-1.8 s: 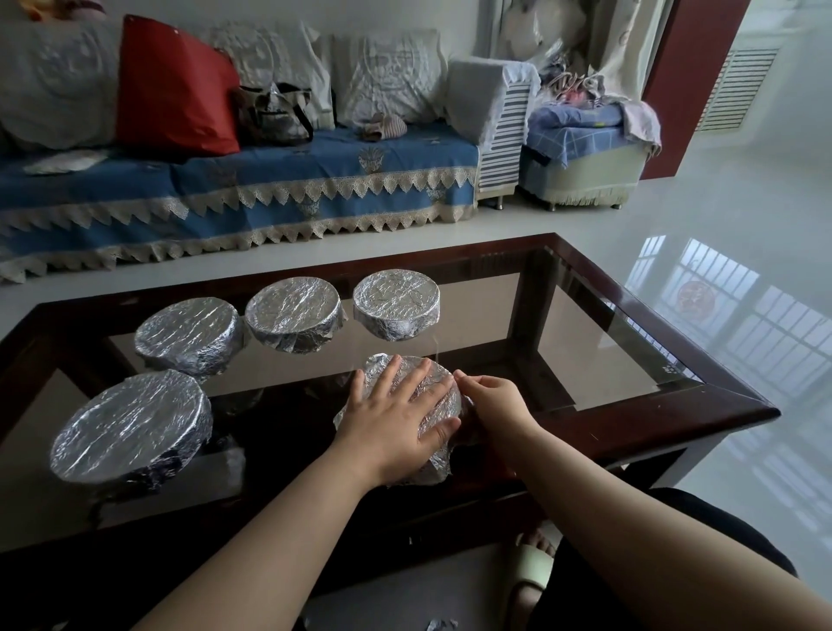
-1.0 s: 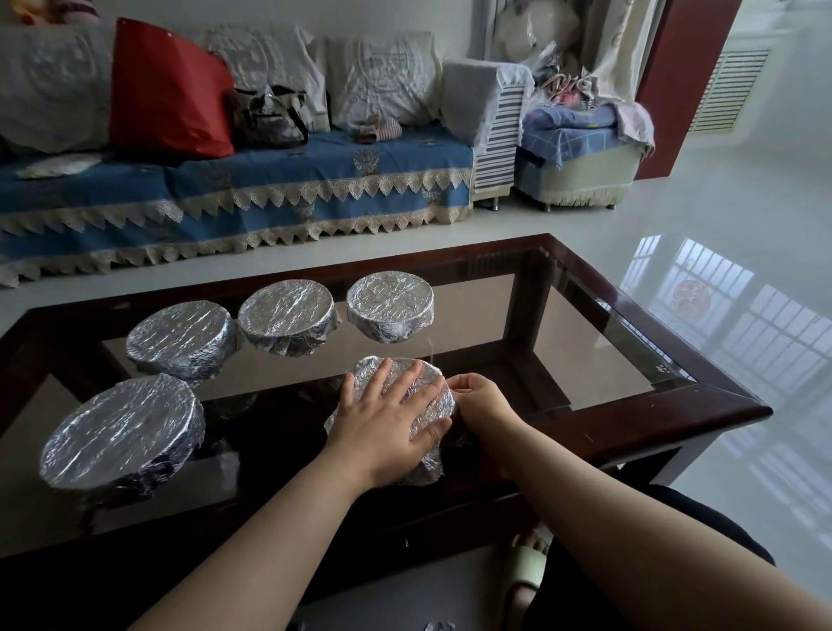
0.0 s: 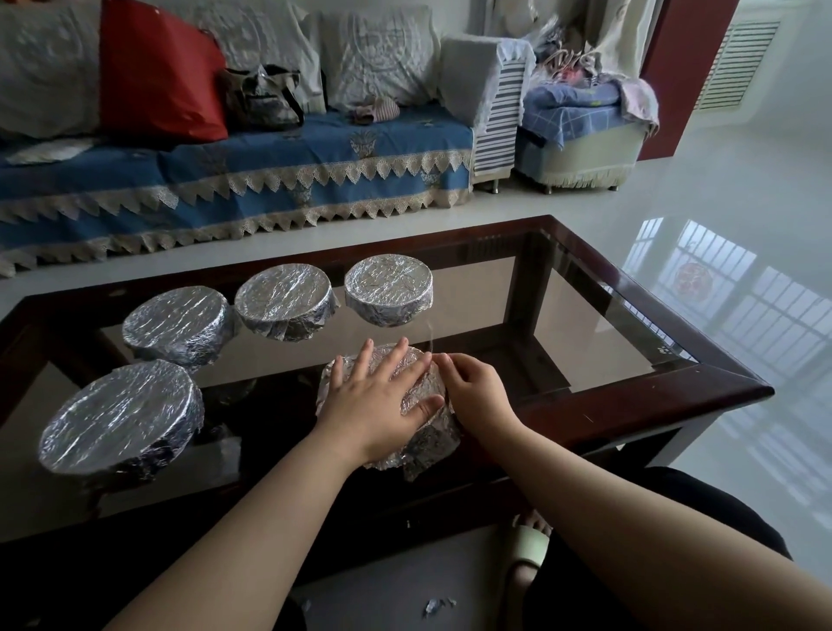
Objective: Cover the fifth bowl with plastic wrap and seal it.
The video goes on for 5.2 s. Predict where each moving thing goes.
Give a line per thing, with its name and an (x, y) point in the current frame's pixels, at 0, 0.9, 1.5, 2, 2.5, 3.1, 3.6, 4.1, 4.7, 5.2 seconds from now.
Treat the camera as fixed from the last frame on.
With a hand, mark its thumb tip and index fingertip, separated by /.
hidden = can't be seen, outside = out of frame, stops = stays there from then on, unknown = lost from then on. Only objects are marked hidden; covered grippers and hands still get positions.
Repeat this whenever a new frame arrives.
left hand: (440, 395)/(428, 346) (447, 404)/(392, 331) (448, 393)/(384, 329) (420, 435)/(371, 336) (419, 428)/(362, 336) (417, 430)/(363, 337) (418, 429)/(363, 337) (421, 424)/(362, 335) (421, 425)/(362, 337) (431, 402)/(351, 343)
right hand: (438, 355)/(429, 364) (432, 370)/(429, 371) (432, 345)/(438, 383) (423, 354)/(437, 373) (435, 365)/(439, 384) (430, 371)/(432, 389) (425, 403)/(423, 388) (432, 366)/(422, 391) (420, 358)/(423, 381) (414, 354)/(414, 374)

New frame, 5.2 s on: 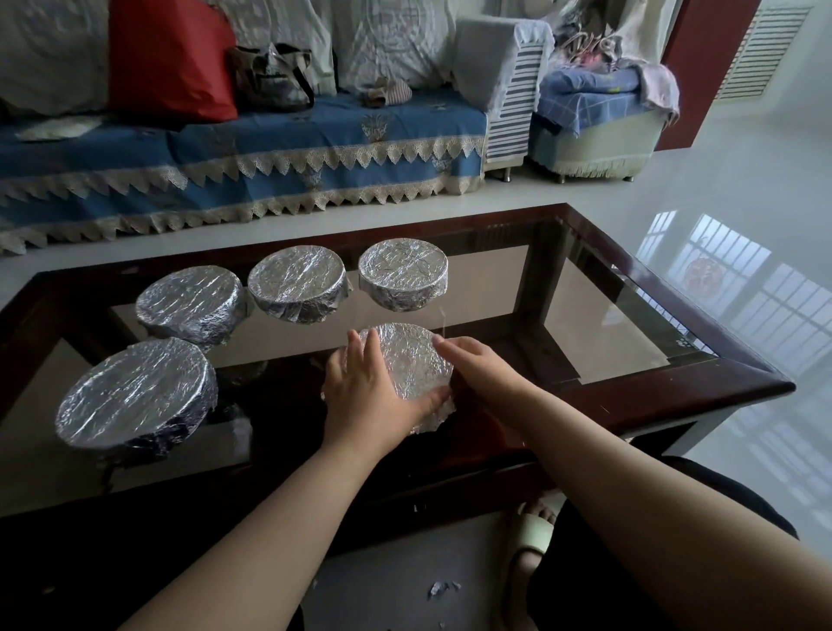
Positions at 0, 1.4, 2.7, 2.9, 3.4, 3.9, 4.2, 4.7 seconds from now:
left hand: (448, 387)/(366, 326) (436, 398)/(372, 318) (441, 392)/(370, 318) (449, 389)/(370, 322) (423, 405)/(381, 319) (424, 418)/(372, 321) stops
right hand: (430, 338)/(430, 359) (447, 344)/(444, 368) (441, 340)/(435, 369) (441, 341)/(441, 353) (435, 338)/(439, 357) (444, 352)/(431, 365) (444, 356)/(436, 366) (436, 360)/(431, 366)

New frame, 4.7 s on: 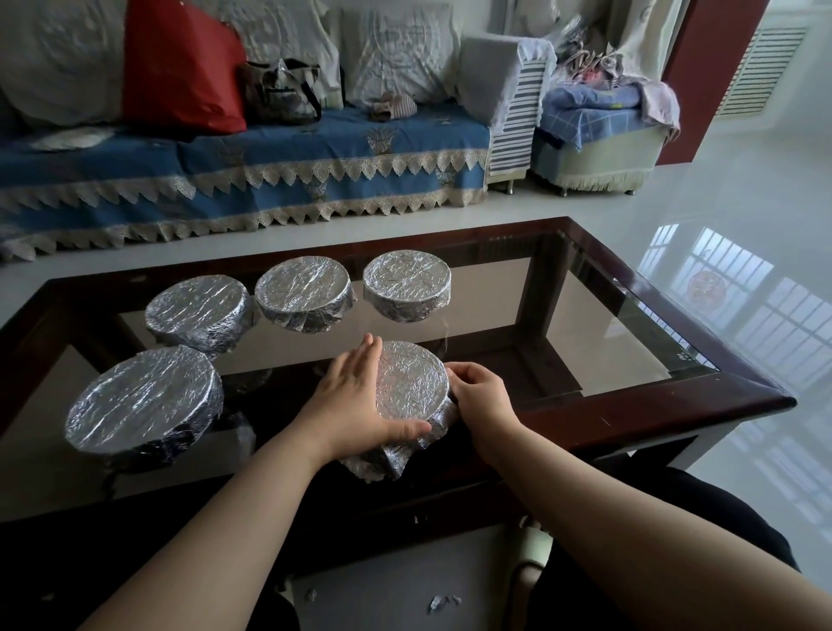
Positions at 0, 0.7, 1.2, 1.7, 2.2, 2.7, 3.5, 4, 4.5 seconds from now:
left hand: (430, 426)/(376, 331) (429, 419)/(374, 328) (432, 410)/(371, 326) (439, 398)/(359, 331) (427, 402)/(356, 329) (425, 405)/(355, 331) (434, 394)/(345, 331) stops
right hand: (438, 370)/(433, 376) (437, 379)/(432, 373) (450, 354)/(446, 391) (438, 353)/(435, 373) (441, 348)/(445, 373) (427, 361)/(432, 372) (434, 356)/(434, 372) (436, 360)/(434, 380) (425, 375)/(418, 375)

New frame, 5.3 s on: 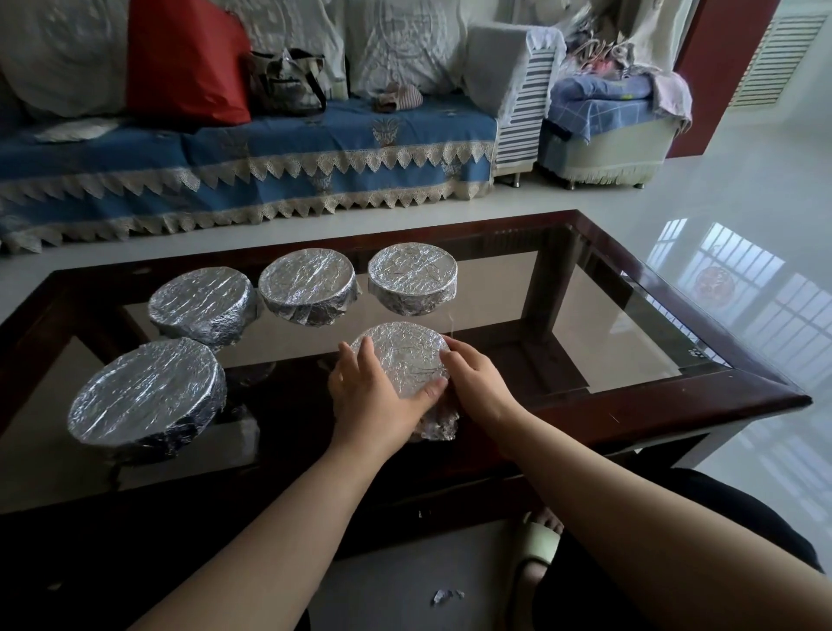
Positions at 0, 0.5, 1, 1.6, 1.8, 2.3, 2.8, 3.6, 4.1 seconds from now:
left hand: (444, 378)/(363, 330) (447, 397)/(384, 314) (448, 393)/(379, 319) (442, 394)/(377, 318) (442, 393)/(375, 318) (450, 378)/(374, 323) (438, 402)/(395, 323) (441, 400)/(393, 322) (449, 391)/(379, 324)
right hand: (439, 353)/(423, 345) (444, 353)/(439, 337) (453, 349)/(449, 369) (450, 352)/(444, 365) (437, 360)/(441, 365) (448, 351)/(443, 344) (457, 355)/(445, 355) (451, 358)/(442, 369) (443, 371)/(448, 362)

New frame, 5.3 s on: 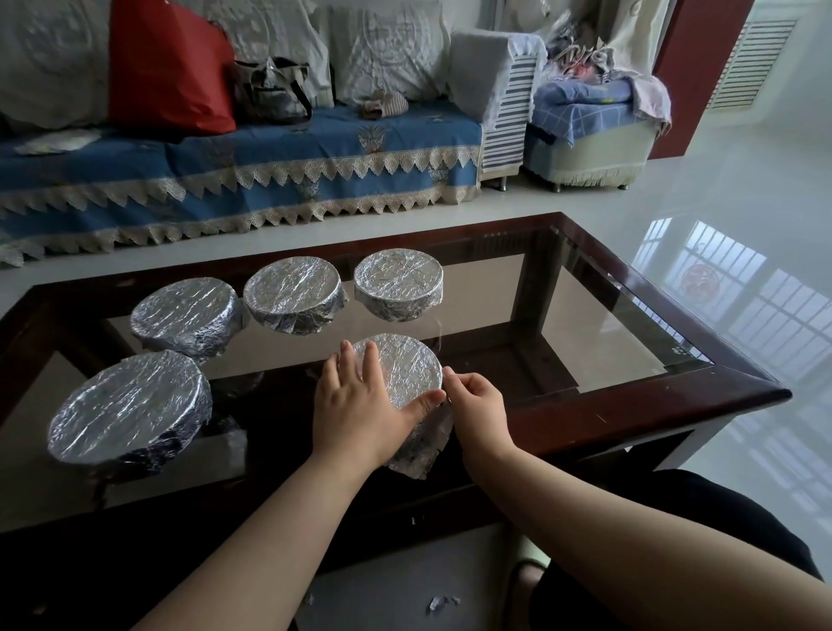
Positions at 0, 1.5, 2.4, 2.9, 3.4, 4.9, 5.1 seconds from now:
bowl covered with silvery wrap: (389, 384) (384, 378) (376, 372) (372, 371) (370, 371) (384, 372) (384, 372)
left hand: (439, 393)/(363, 335) (425, 395)/(349, 335) (421, 384)/(339, 335) (421, 385)/(333, 333) (418, 384)/(329, 329) (426, 388)/(365, 323) (429, 388)/(363, 324)
right hand: (444, 368)/(443, 390) (437, 376)/(429, 375) (419, 380)/(397, 363) (422, 356)/(396, 376) (436, 343)/(411, 347) (439, 357)/(428, 364) (437, 359)/(428, 364)

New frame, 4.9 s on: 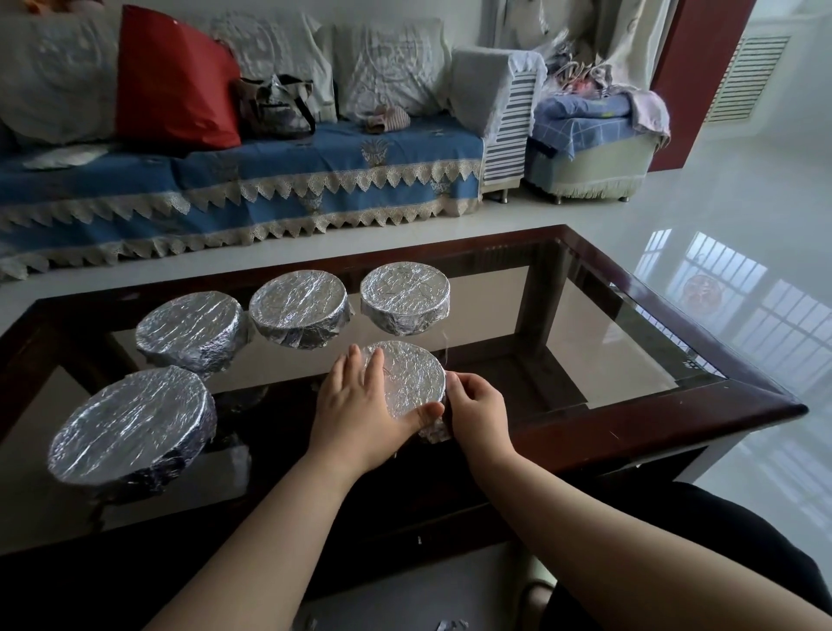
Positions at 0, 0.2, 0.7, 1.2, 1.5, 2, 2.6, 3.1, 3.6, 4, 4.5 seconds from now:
left hand: (438, 406)/(373, 337) (441, 405)/(370, 339) (435, 398)/(367, 340) (433, 396)/(360, 341) (433, 395)/(356, 340) (428, 401)/(350, 339) (429, 407)/(340, 347) (432, 425)/(360, 345) (437, 418)/(359, 345) (431, 412)/(364, 349) (433, 413)/(364, 351)
right hand: (448, 372)/(437, 379) (446, 373)/(437, 378) (442, 371)/(439, 375) (424, 381)/(431, 382) (438, 397)/(410, 384) (417, 395)/(400, 395) (431, 360)/(418, 371) (429, 366)/(427, 379) (445, 355)/(438, 383) (449, 370)/(416, 376) (441, 375)/(432, 390)

